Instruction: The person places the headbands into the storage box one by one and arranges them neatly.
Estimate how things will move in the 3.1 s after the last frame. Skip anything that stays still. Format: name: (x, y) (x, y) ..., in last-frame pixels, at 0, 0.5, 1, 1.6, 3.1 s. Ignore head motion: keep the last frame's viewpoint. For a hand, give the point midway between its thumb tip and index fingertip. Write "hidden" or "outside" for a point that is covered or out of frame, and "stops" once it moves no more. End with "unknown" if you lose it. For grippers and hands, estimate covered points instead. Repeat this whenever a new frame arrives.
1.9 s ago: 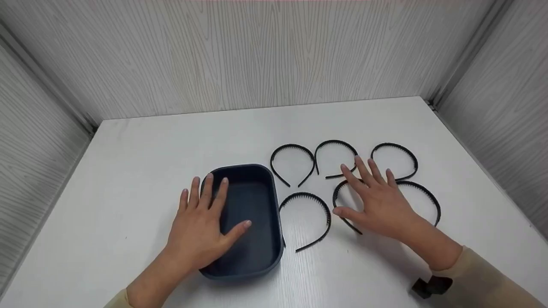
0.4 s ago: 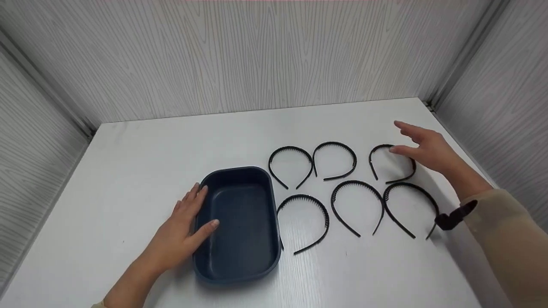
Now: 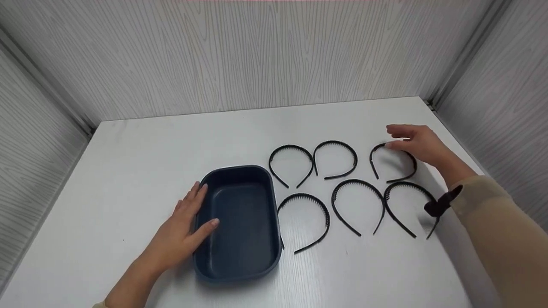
black toothed headband: (393, 162) (393, 162) (393, 162) (394, 162) (370, 152)
right hand: (382, 132) (376, 140) (375, 141) (377, 142) (350, 126)

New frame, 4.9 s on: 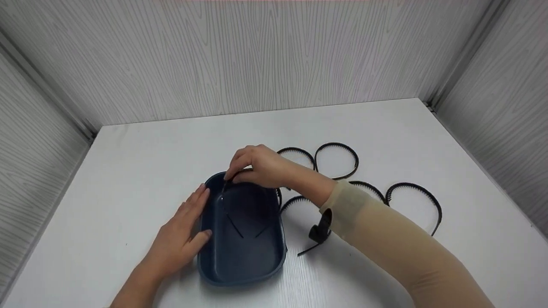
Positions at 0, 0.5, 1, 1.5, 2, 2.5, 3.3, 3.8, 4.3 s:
black toothed headband: (251, 202) (246, 211) (246, 219) (244, 225) stops
right hand: (226, 175) (220, 184) (219, 193) (218, 200) (219, 201) (219, 203) (221, 205) (220, 205) (229, 180)

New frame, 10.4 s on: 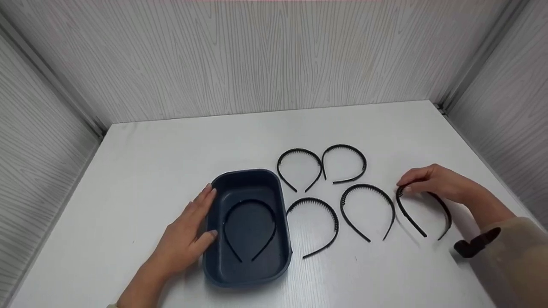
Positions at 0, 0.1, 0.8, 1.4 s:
black toothed headband: (424, 210) (422, 208) (406, 189) (359, 177)
right hand: (398, 184) (398, 181) (384, 160) (338, 148)

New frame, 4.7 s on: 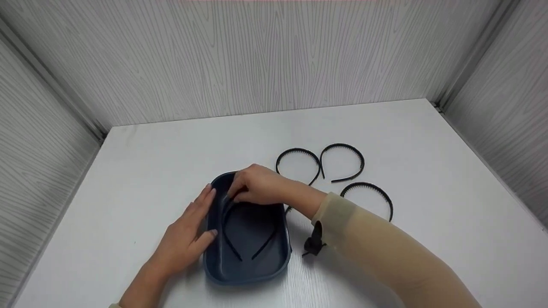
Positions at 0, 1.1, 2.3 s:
right hand: (228, 195) (227, 201) (227, 180)

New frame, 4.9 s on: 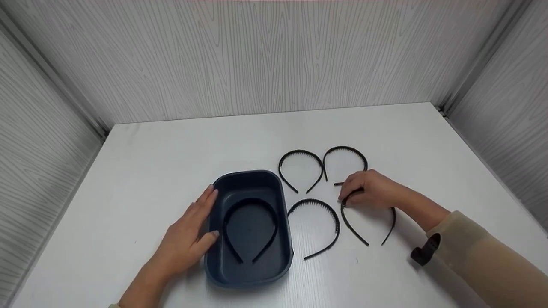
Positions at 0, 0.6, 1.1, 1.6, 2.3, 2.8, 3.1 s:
black toothed headband: (368, 216) (367, 217) (367, 217) (367, 217) (374, 212) (366, 203) (354, 200)
right hand: (339, 199) (339, 200) (338, 200) (340, 200) (346, 193) (339, 183) (327, 178)

